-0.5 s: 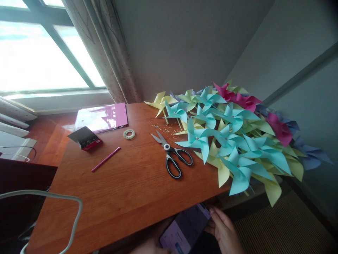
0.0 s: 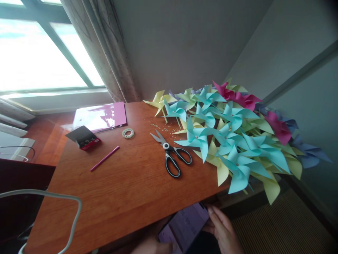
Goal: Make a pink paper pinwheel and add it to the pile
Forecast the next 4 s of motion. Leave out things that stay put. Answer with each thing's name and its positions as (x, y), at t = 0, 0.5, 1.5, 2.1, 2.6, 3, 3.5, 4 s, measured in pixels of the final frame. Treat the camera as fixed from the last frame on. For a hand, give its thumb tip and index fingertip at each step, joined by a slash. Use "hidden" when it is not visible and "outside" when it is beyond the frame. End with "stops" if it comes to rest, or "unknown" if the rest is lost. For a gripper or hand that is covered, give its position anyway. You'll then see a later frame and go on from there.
black smartphone: (184, 228) (185, 228) (192, 235) (191, 232) (190, 230) stops
right hand: (210, 207)/(203, 204) (204, 212)/(202, 207) (218, 227)/(214, 209) (204, 238)/(217, 202) (214, 225)/(213, 202) (213, 223)/(212, 200) stops

